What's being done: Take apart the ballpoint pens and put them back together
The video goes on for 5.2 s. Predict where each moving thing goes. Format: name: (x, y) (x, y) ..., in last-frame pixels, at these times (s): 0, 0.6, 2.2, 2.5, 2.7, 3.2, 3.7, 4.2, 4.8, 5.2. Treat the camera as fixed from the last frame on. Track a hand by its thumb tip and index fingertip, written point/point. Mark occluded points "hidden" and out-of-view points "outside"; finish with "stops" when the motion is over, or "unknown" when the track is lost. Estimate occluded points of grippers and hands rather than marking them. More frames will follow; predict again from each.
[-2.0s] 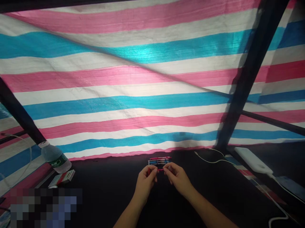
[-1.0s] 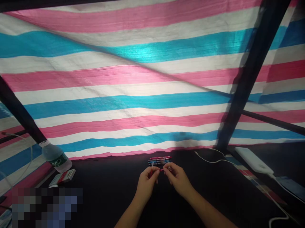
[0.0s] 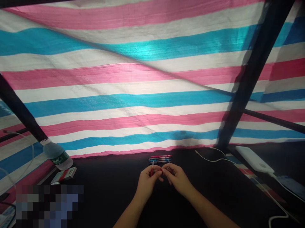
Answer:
left hand: (162, 171)/(162, 170) (159, 168)/(159, 168) (158, 169)/(162, 163) (158, 170)/(163, 169) (161, 176)/(165, 174) (156, 173)/(157, 169) (160, 171)/(161, 170) (154, 166)/(154, 164) (143, 160)/(142, 160) (150, 164)/(149, 159)
right hand: (162, 169)/(162, 172) (171, 159)/(169, 164) (164, 174)/(161, 174) (170, 163)/(173, 172) (170, 163)/(170, 171) (163, 173)/(161, 175) (159, 180)/(159, 182) (161, 180)/(158, 180) (160, 178)/(159, 178) (161, 177)/(160, 178)

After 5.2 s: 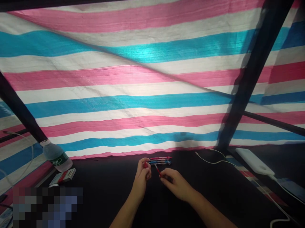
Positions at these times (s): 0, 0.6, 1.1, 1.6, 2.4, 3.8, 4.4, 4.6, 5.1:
pink ballpoint pen: (159, 173) (158, 174) (158, 173) (145, 167) (145, 167) (154, 169) (158, 167) stops
left hand: (151, 166)/(149, 161) (160, 172)/(160, 175) (160, 170)/(162, 171) (152, 164)/(153, 165) (153, 164)/(153, 164) (158, 168)/(158, 165) (158, 169)/(159, 170) (158, 170)/(159, 170) (156, 169)/(158, 168)
right hand: (162, 179)/(160, 180) (161, 179)/(161, 182) (161, 177)/(161, 181) (163, 173)/(160, 174) (162, 173)/(161, 175) (161, 173)/(160, 177) (165, 170)/(159, 165) (164, 171)/(158, 168) (163, 172)/(158, 169)

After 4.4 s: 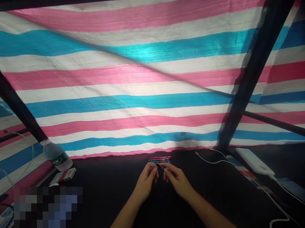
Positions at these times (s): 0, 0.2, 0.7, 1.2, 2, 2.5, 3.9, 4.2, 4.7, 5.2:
pink ballpoint pen: (157, 167) (158, 168) (157, 169) (158, 172) (162, 177) (166, 174) (162, 165) (161, 166) (161, 170) (160, 174)
left hand: (157, 168)/(158, 170) (158, 170)/(159, 169) (156, 169)/(158, 167) (156, 174)/(160, 172) (162, 183)/(164, 183) (165, 183)/(171, 184) (156, 169)/(159, 169) (155, 169)/(158, 169) (153, 171)/(158, 170) (157, 175)/(161, 174)
right hand: (165, 170)/(159, 165) (164, 171)/(158, 168) (163, 172)/(158, 169) (163, 174)/(157, 173) (160, 181)/(164, 183) (167, 169)/(162, 166) (166, 166)/(164, 165) (166, 167)/(164, 165) (166, 171)/(163, 171) (163, 176)/(160, 176)

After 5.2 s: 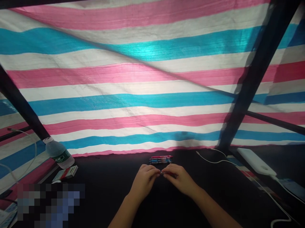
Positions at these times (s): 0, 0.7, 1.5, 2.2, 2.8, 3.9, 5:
right hand: (164, 175)/(161, 175) (164, 169)/(166, 176) (164, 171)/(163, 177) (163, 173)/(165, 176) (164, 169)/(165, 182) (163, 176)/(161, 172) (169, 163)/(167, 166)

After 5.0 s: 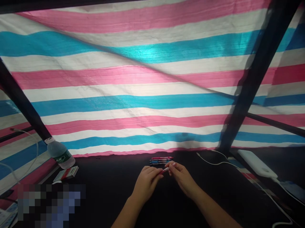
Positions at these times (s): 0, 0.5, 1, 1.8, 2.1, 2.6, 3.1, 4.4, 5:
pink ballpoint pen: (165, 170) (178, 166) (179, 167) (180, 166) (177, 168) (174, 172) (167, 186) (171, 202) (169, 202)
left hand: (162, 176)/(165, 171) (160, 175)/(162, 178) (161, 175)/(163, 180) (166, 187)/(169, 177) (165, 180)/(167, 177) (166, 185)/(169, 182) (154, 192)/(155, 192) (164, 208)/(162, 201) (154, 175)/(159, 167)
right hand: (170, 164)/(167, 167) (190, 152)/(191, 162) (191, 153)/(194, 165) (194, 152)/(194, 163) (192, 153)/(190, 165) (183, 156)/(184, 165) (170, 187)/(171, 186) (168, 175)/(169, 176) (171, 172)/(167, 165)

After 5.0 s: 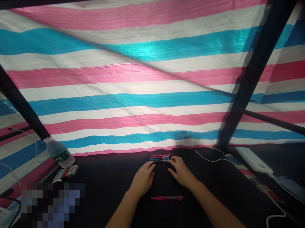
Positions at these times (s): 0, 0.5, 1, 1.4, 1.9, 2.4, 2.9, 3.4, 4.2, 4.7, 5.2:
black ballpoint pen: (160, 161) (160, 161) (161, 164) (160, 168) (161, 166) (161, 166) (160, 168) (160, 169) (160, 170) (160, 170) (160, 167)
left hand: (153, 173)/(158, 165) (151, 169)/(156, 163) (150, 167)/(154, 163) (152, 169)/(154, 170) (155, 168)/(157, 169) (154, 168)/(154, 171) (157, 172)/(158, 168) (158, 173)/(159, 170) (157, 171)/(158, 173) (156, 171)/(160, 171) (155, 168)/(157, 169)
right hand: (170, 169)/(165, 163) (170, 168)/(166, 163) (169, 168)/(167, 165) (168, 167)/(168, 169) (167, 163)/(168, 167) (167, 163)/(167, 167) (165, 165)/(166, 168) (164, 167)/(164, 169) (164, 171)/(165, 172) (165, 170)/(162, 170) (166, 167)/(164, 166)

